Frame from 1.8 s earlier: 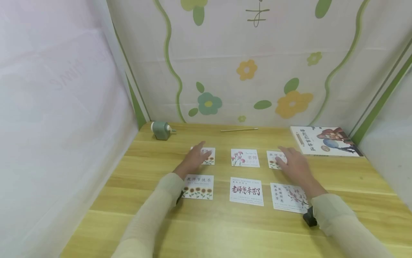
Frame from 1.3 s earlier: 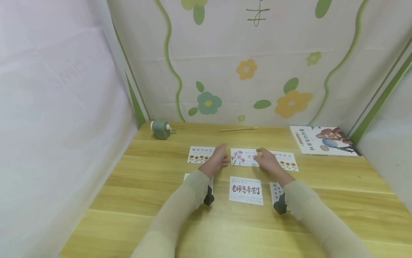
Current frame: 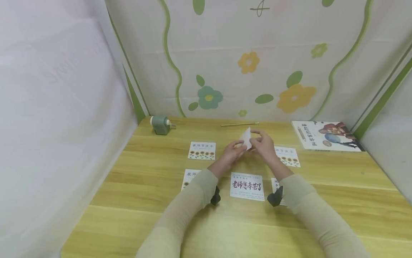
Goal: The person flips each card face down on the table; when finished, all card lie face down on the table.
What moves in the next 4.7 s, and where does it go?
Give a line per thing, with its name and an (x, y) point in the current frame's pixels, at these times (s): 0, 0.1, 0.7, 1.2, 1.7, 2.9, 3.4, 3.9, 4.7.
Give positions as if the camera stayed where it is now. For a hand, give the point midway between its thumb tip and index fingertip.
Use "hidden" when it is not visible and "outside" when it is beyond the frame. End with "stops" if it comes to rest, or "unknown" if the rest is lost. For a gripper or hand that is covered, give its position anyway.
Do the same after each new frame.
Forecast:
pink carnation greeting card: (246, 139) (246, 138) (246, 151) stops
sunflower greeting card: (202, 150) (202, 150) (202, 150) (202, 150) (202, 150) (202, 150) (204, 150) (206, 144) (216, 139)
left hand: (246, 143) (242, 144) (234, 150) (234, 152) (234, 154) (193, 145) (193, 144) (196, 130) (206, 142)
right hand: (252, 135) (255, 135) (259, 152) (257, 154) (257, 155) (216, 150) (211, 150) (213, 144) (226, 134)

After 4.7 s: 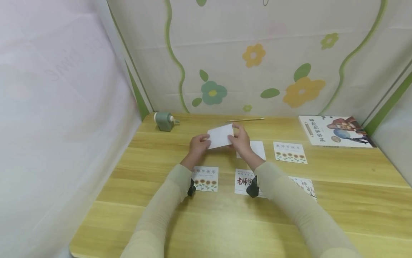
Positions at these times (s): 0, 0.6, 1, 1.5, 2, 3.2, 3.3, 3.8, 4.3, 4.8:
sunflower greeting card: (220, 136) (216, 147) stops
sunflower greeting card: (204, 178) (204, 178) (204, 178) (204, 178) (204, 178) (206, 175) (206, 174) (214, 166) (220, 156) (217, 159)
left hand: (209, 139) (204, 147) (203, 151) (198, 150) (196, 158) (194, 148) (193, 148) (214, 156) (217, 156) (207, 158)
right hand: (230, 131) (225, 148) (225, 149) (226, 145) (215, 169) (215, 168) (215, 168) (216, 157) (228, 147) (230, 158)

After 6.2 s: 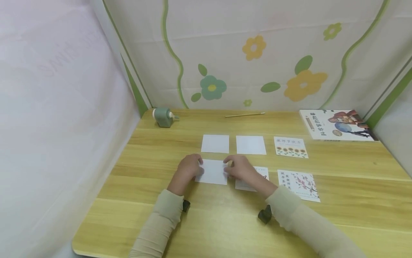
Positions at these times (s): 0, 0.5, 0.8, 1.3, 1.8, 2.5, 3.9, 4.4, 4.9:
red calligraphy greeting card: (252, 179) (252, 179) (253, 179) (253, 178) (252, 166) (260, 162) (262, 177) (267, 175) (267, 175)
left hand: (202, 167) (236, 162) (238, 161) (238, 160) (252, 160) (247, 165) (242, 174) (273, 169) (289, 165)
right hand: (225, 167) (260, 167) (260, 170) (259, 168) (255, 158) (270, 153) (267, 174) (302, 178) (309, 179)

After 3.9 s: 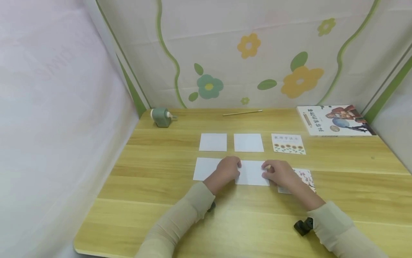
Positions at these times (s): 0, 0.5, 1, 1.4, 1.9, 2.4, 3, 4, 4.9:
plum blossom greeting card: (299, 181) (299, 181) (297, 178) (297, 171) (295, 162) (296, 168) (297, 173) stops
sunflower greeting card: (288, 144) (288, 144) (288, 144) (288, 144) (288, 144) (288, 144) (288, 144) (289, 144) (284, 136)
left hand: (239, 171) (269, 166) (285, 161) (284, 157) (292, 164) (283, 167) (284, 171) (283, 141) (278, 128)
right hand: (264, 171) (298, 174) (305, 175) (300, 163) (306, 152) (313, 167) (311, 174) (305, 149) (289, 129)

